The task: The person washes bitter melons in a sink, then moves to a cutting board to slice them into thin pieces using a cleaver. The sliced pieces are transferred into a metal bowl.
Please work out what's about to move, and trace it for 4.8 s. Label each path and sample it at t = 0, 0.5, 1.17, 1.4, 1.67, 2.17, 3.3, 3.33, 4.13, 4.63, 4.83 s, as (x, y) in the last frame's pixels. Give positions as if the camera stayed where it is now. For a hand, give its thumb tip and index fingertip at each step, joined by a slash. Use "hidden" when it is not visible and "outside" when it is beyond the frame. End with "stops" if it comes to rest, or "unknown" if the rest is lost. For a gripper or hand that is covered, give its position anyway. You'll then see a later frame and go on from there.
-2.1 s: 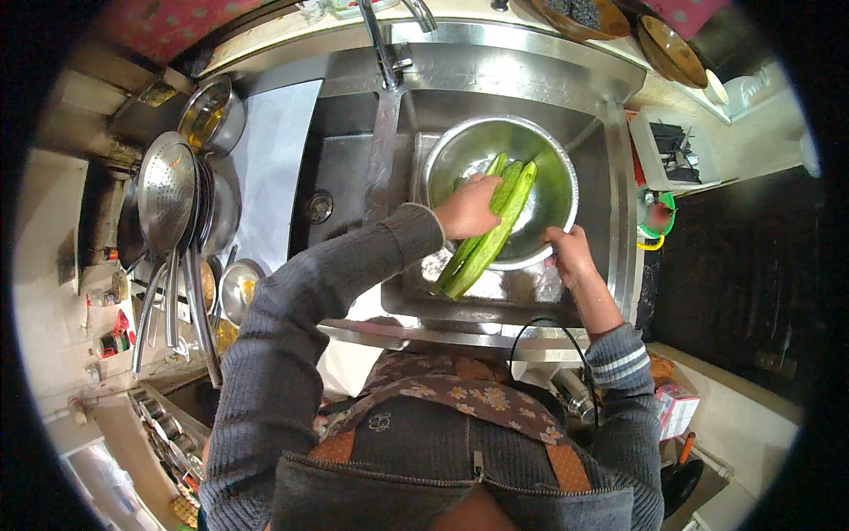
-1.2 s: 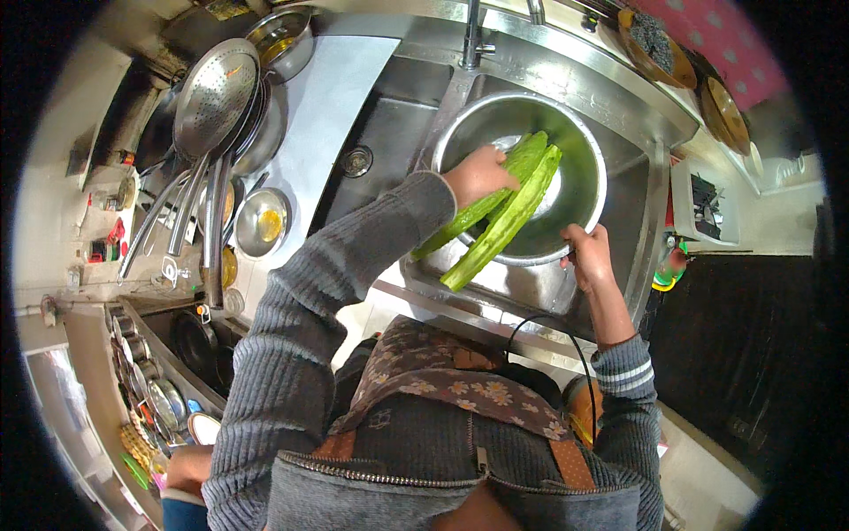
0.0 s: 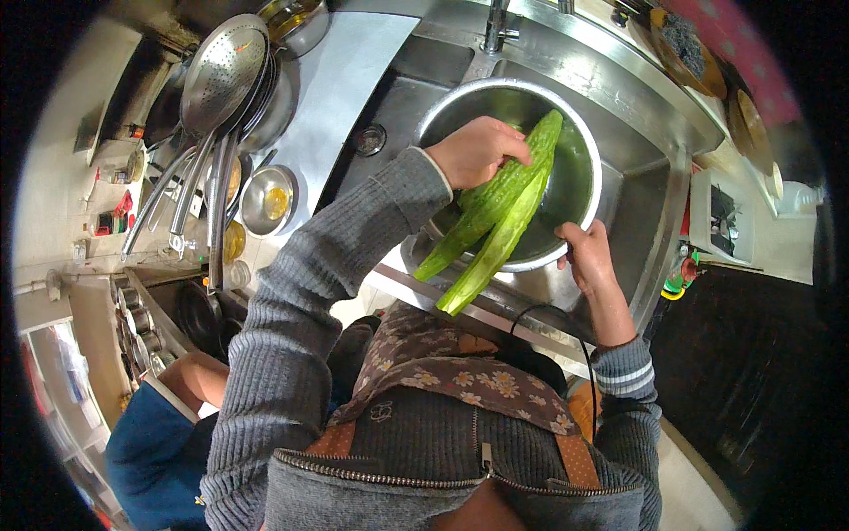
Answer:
large steel mixing bowl: (508, 174) (498, 171) (504, 177) (505, 176) (508, 176) (522, 166) (533, 141) (531, 141) (554, 148) (565, 156) (571, 148)
long bitter melon half: (504, 235) (498, 233) (517, 236) (520, 235) (523, 236) (522, 223) (521, 178) (519, 178) (539, 182) (548, 191) (557, 191)
long bitter melon half: (491, 202) (486, 198) (504, 201) (507, 202) (510, 202) (506, 202) (515, 161) (513, 160) (534, 166) (541, 173) (550, 171)
short bitter melon piece: (472, 196) (465, 193) (474, 194) (475, 194) (477, 193) (502, 164) (516, 141) (514, 140) (546, 141) (570, 140) (576, 126)
left hand: (512, 165)/(527, 163) (512, 160)/(525, 154) (525, 153)/(532, 158) (523, 159)/(530, 161) (528, 159)/(537, 162) (513, 117)/(512, 106) (526, 66)/(530, 63) (536, 77)/(540, 76) (518, 38)/(522, 45) (567, 144)/(551, 120) (581, 183)/(556, 142)
right hand: (559, 228)/(553, 227) (555, 224)/(548, 223) (558, 228)/(552, 229) (558, 230)/(553, 229) (560, 231)/(556, 230) (559, 220)/(557, 219) (549, 187)/(550, 189) (549, 187)/(550, 189) (562, 193)/(562, 197) (576, 203)/(578, 207) (589, 203)/(596, 197)

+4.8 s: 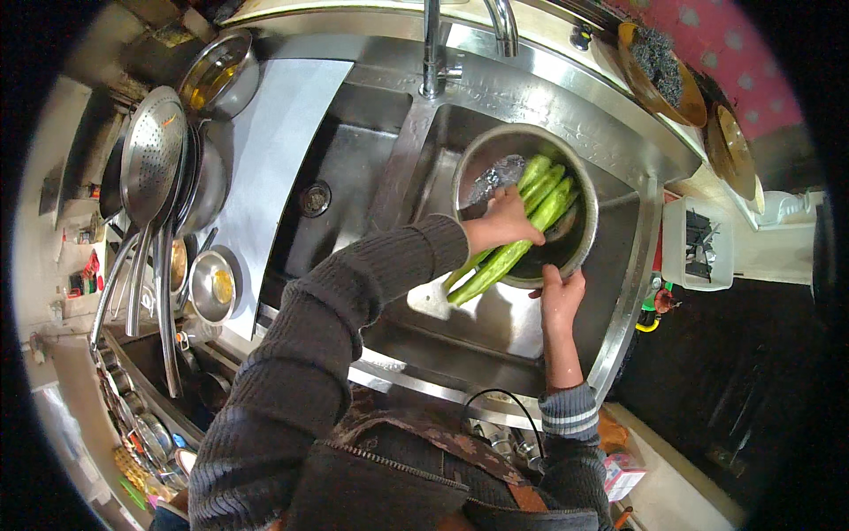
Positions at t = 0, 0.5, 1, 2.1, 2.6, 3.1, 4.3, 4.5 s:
large steel mixing bowl: (525, 204) (600, 183) (503, 235) (494, 297) (487, 299) (484, 292) (451, 294) (449, 291)
long bitter melon half: (512, 250) (588, 258) (495, 278) (472, 335) (466, 334) (459, 325) (434, 329) (432, 328)
long bitter melon half: (504, 228) (579, 254) (477, 271) (453, 318) (446, 322) (444, 317) (413, 319) (411, 317)
short bitter melon piece: (532, 174) (515, 183) (496, 194) (486, 273) (481, 280) (475, 281) (433, 280) (432, 278)
left hand: (537, 241)/(511, 192) (626, 195)/(639, 162) (530, 249)/(520, 230) (432, 315)/(430, 318) (421, 321)/(421, 333) (415, 326)/(417, 334) (388, 320)/(390, 334) (386, 318)/(389, 332)
right hand: (546, 266)/(554, 257) (633, 292)/(690, 258) (552, 288)/(557, 277) (545, 345)/(529, 345) (566, 378)/(581, 365) (574, 398)/(596, 387) (583, 478)/(597, 433) (569, 434)/(580, 407)

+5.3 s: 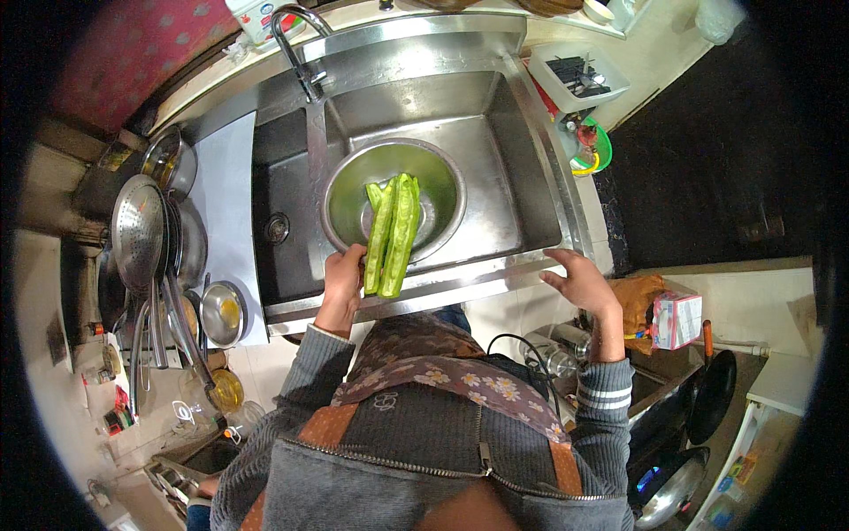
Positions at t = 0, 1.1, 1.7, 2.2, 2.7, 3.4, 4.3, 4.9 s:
large steel mixing bowl: (394, 204) (391, 206) (395, 211) (404, 210) (416, 208) (419, 213) (494, 240) (635, 330)
long bitter melon half: (401, 236) (395, 239) (396, 241) (407, 243) (417, 241) (421, 250) (476, 275) (606, 327)
long bitter melon half: (379, 236) (375, 238) (379, 238) (387, 240) (397, 237) (399, 245) (458, 260) (617, 310)
short bitter melon piece: (374, 198) (373, 199) (378, 204) (386, 201) (399, 197) (401, 197) (488, 210) (647, 316)
left hand: (361, 246)/(366, 257) (358, 250)/(365, 259) (362, 250)/(368, 260) (369, 251)/(375, 260) (379, 247)/(383, 258) (379, 252)/(382, 257) (427, 261)/(432, 260) (596, 280)/(600, 286)
right hand: (545, 276)/(549, 253) (525, 288)/(531, 265) (531, 298)/(537, 277) (533, 300)/(539, 280) (537, 304)/(544, 284) (528, 305)/(535, 285) (553, 293)/(549, 278) (635, 366)/(623, 358)

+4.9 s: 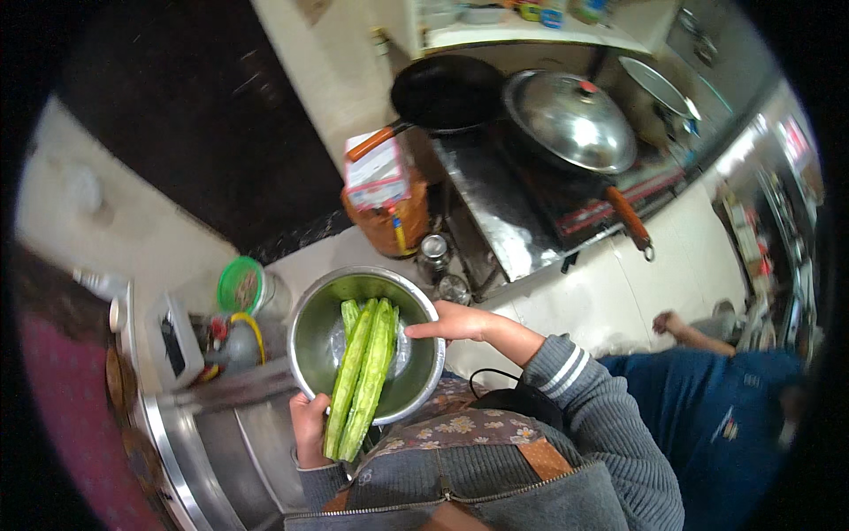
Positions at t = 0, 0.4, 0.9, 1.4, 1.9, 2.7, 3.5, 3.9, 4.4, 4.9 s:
large steel mixing bowl: (365, 345) (457, 298) (589, 386) (671, 422) (686, 430) (699, 426) (710, 419) stops
long bitter melon half: (371, 378) (435, 328) (554, 393) (659, 405) (684, 415) (685, 423) (711, 404) (700, 411) (749, 389) (752, 357)
long bitter melon half: (348, 377) (424, 312) (563, 377) (670, 398) (691, 417) (693, 424) (722, 407) stops
short bitter melon piece: (350, 319) (456, 271) (596, 367) (673, 422) (682, 439) (698, 432) stops
left hand: (327, 399)/(333, 391) (387, 316)/(395, 315) (550, 360)/(549, 363) (652, 348)/(648, 356) (703, 330)/(699, 336) (719, 329)/(714, 332) (728, 350)/(719, 353) (756, 333)/(754, 337) (752, 363)/(755, 371) (756, 359)/(757, 366)
right hand: (407, 333)/(408, 330) (496, 314)/(492, 309) (593, 425)/(591, 418) (653, 452)/(654, 449) (669, 434)/(666, 436) (689, 435)/(680, 433) (709, 392)/(706, 385) (698, 418)/(695, 417) (745, 394)/(744, 391) (748, 355)/(746, 356)

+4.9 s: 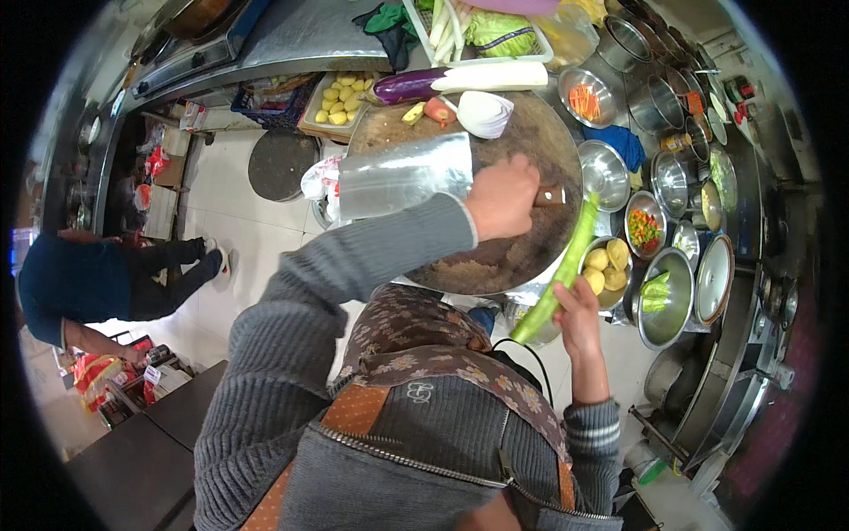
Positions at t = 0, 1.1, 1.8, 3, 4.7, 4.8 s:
long bitter melon half: (564, 275) (491, 220) (491, 220) (491, 220) (407, 219) (406, 218)
cleaver with wooden handle: (431, 177) (614, 288) (572, 251) (667, 403) (476, 226) (477, 227)
left hand: (516, 208)/(523, 185) (573, 307)/(592, 284) (420, 175)/(392, 167) (562, 304)/(583, 286) (461, 248)/(479, 231) (462, 248)/(479, 231)
right hand: (559, 284)/(558, 282) (626, 262)/(615, 260) (581, 296)/(583, 289) (638, 449)/(651, 431) (535, 285)/(526, 256) (537, 285)/(528, 257)

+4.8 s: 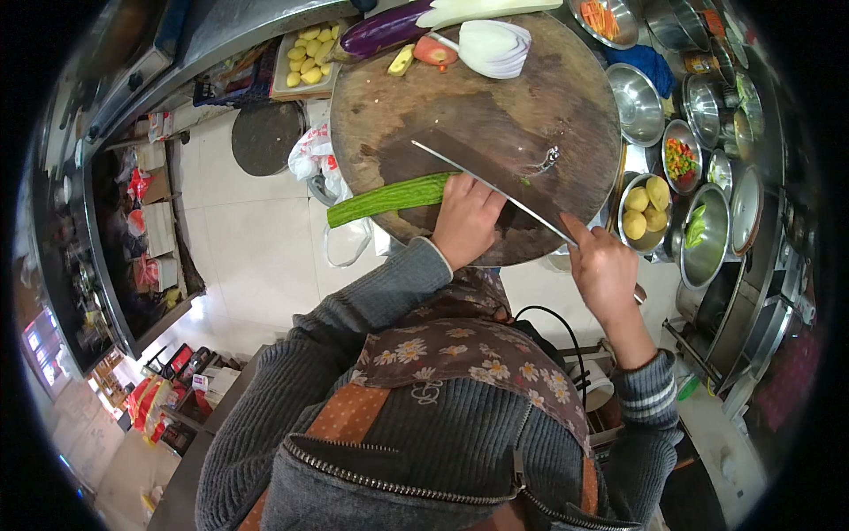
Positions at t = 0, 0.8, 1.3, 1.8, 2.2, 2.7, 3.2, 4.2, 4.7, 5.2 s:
long bitter melon half: (418, 191) (417, 191) (418, 191) (417, 190) (419, 190) (414, 190) (409, 191) (398, 195) stops
cleaver with wooden handle: (503, 185) (506, 193) (510, 195) (512, 189) (509, 187) (502, 183) (501, 180) (482, 183) (476, 179) (512, 168)
left hand: (488, 210)/(505, 188) (487, 207)/(501, 189) (485, 205)/(500, 193) (481, 206)/(491, 200) (479, 204)/(487, 198) (475, 205)/(483, 200) (470, 201)/(479, 201) (453, 201)/(459, 202) (448, 204)/(455, 203) (440, 202)/(439, 195)
right hand: (580, 246)/(568, 215) (579, 261)/(573, 231) (576, 259)/(574, 232) (568, 255)/(569, 239) (571, 257)/(574, 242) (564, 246)/(570, 241) (557, 246)/(564, 240) (542, 248)/(553, 244) (537, 245)/(548, 247) (551, 238)/(565, 244)

